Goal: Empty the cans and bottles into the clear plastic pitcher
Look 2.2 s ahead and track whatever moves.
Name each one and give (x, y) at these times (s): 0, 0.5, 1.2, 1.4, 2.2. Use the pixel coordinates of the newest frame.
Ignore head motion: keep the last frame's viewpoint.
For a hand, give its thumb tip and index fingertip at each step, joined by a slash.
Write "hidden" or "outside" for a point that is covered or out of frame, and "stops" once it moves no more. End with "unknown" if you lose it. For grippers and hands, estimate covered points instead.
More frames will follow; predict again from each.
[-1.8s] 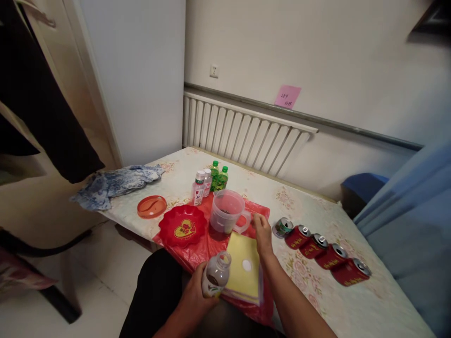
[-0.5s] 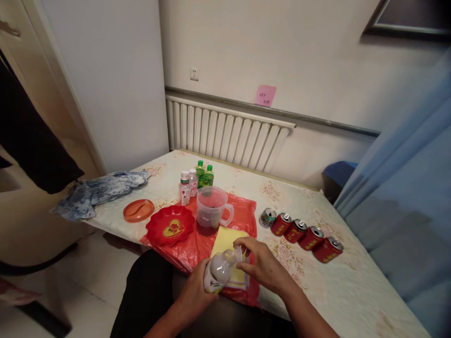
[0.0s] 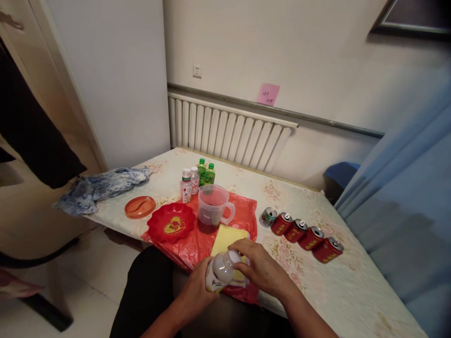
clear bottle with white and yellow label: (220, 271) (221, 270) (222, 271) (222, 268) (250, 257)
wide white bottle cap: (234, 256) (233, 254) (234, 253) (233, 251) (265, 238)
left hand: (214, 293)/(218, 260) (215, 293)/(219, 261) (215, 296)/(219, 262) (216, 292)/(220, 260) (246, 279)/(239, 245)
right hand: (235, 264)/(228, 254) (235, 258)/(226, 252) (232, 261)/(232, 254) (232, 264)/(232, 237) (251, 270)/(252, 249)

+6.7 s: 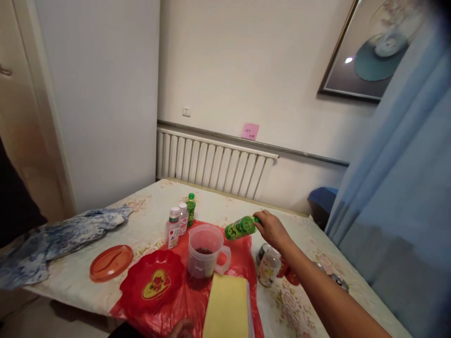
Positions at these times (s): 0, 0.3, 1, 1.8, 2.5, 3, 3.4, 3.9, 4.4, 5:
green plastic bottle: (241, 227) (256, 251) (250, 317) (217, 326) (204, 326) (199, 328) (200, 328) (204, 330) (199, 333) (195, 333)
green bottle cap: (258, 220) (277, 242) (274, 308) (252, 292) (233, 300) stops
clear plastic pitcher: (204, 253) (204, 253) (204, 253) (204, 253) (204, 253) (204, 253) (206, 253) (207, 253) (206, 254) (217, 237)
right hand: (256, 222)/(253, 218) (276, 245)/(270, 239) (271, 313)/(263, 306) (253, 303)/(248, 295) (233, 287)/(233, 278) (231, 249)/(224, 260) (231, 246)/(228, 262) (232, 246)/(229, 261) (229, 247)/(228, 260) (243, 224)/(244, 237)

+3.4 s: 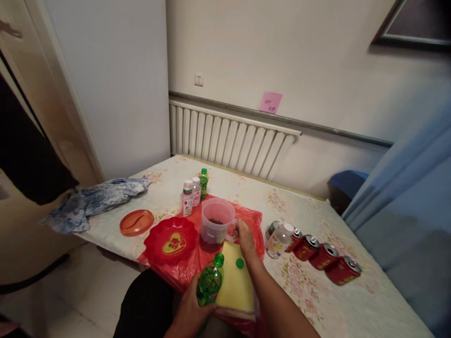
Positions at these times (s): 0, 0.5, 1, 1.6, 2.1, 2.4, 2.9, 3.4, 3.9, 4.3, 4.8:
green plastic bottle: (210, 281) (213, 282) (209, 284) (205, 284) (216, 288) (222, 290) (227, 295) (231, 297) (232, 299) stops
clear plastic pitcher: (216, 223) (218, 222) (216, 223) (227, 209) (272, 254) (291, 282) (301, 298) (304, 299) stops
left hand: (216, 302)/(208, 272) (219, 305)/(210, 273) (213, 307)/(207, 274) (205, 308)/(202, 272) (214, 314)/(213, 275) (217, 318)/(217, 278) (223, 323)/(224, 281) (226, 324)/(229, 284) (226, 324)/(228, 284) (225, 327)/(228, 286) (226, 328)/(228, 288)
right hand: (241, 218)/(237, 232) (242, 218)/(238, 232) (239, 219)/(238, 231) (255, 199)/(256, 211) (305, 223)/(311, 249) (324, 244)/(340, 277) (323, 263)/(333, 284) (320, 266)/(339, 284) (316, 263)/(335, 282) (315, 263)/(341, 285) (313, 264)/(339, 284)

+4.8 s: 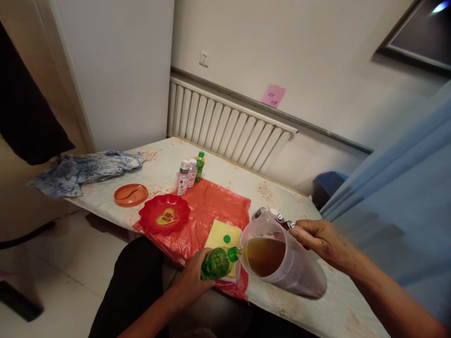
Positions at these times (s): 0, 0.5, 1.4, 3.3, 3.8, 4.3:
green plastic bottle: (217, 263) (217, 263) (216, 265) (203, 260) (197, 257) (200, 257)
clear plastic pitcher: (279, 257) (278, 257) (278, 257) (223, 198) (207, 197) (210, 200)
left hand: (211, 281)/(215, 253) (210, 281)/(214, 252) (210, 281)/(214, 254) (200, 278)/(204, 248) (200, 273)/(200, 248) (199, 276)/(201, 246)
right hand: (290, 230)/(307, 245) (288, 229)/(306, 244) (287, 230)/(304, 245) (249, 189)/(250, 200) (229, 195)/(228, 203) (234, 205)/(231, 206)

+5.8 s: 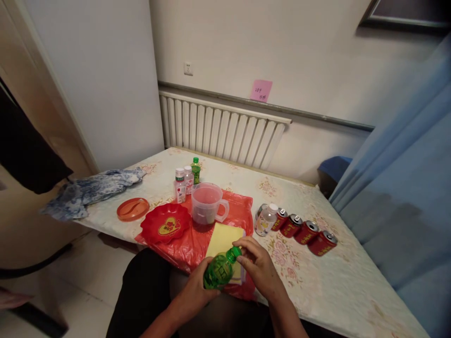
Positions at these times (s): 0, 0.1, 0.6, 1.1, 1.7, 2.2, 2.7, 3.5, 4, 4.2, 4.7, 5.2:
green plastic bottle: (220, 269) (221, 271) (221, 272) (221, 273) (221, 272) (222, 270) (235, 262) (292, 235) (286, 223) (286, 223) (284, 224) (282, 226)
green bottle cap: (236, 251) (236, 252) (237, 256) (237, 256) (237, 256) (238, 253) (245, 247) (305, 222) (294, 211) stops
left hand: (215, 292)/(219, 262) (215, 294)/(220, 262) (214, 295)/(221, 265) (215, 295)/(222, 265) (216, 296)/(222, 266) (216, 294)/(222, 263) (230, 286)/(230, 255) (212, 261)/(214, 250) (211, 262)/(214, 251) (211, 262)/(214, 252) (212, 262)/(214, 252) (209, 265)/(215, 252)
right hand: (238, 256)/(232, 248) (238, 258)/(230, 249) (237, 260)/(229, 252) (233, 264)/(236, 251) (234, 261)/(233, 250) (235, 263)/(236, 240) (231, 286)/(232, 257) (290, 236)/(298, 227) (283, 224)/(291, 216) (281, 229)/(289, 222) (278, 240)/(280, 234) (281, 244)/(284, 240)

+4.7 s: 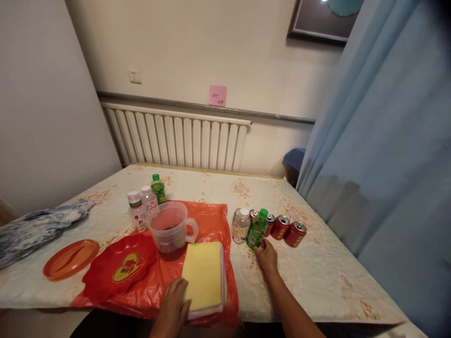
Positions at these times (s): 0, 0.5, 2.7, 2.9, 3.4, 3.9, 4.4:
clear bottle with green neck band: (138, 212) (138, 212) (137, 273) (171, 294) (187, 319) (179, 312) (173, 312)
small white bottle cap: (133, 195) (133, 195) (168, 238) (189, 269) (205, 294) (206, 281) (204, 274)
left hand: (186, 299)/(189, 283) (184, 304)/(189, 284) (140, 320)/(139, 294) (161, 322)/(143, 287) outside/(177, 304) outside/(165, 304) outside/(159, 305)
right hand: (256, 247)/(258, 239) (259, 250)/(261, 244) (158, 250)/(144, 245) (181, 281)/(169, 276) (200, 312)/(189, 296) (200, 278)/(203, 273) (201, 282)/(203, 266)

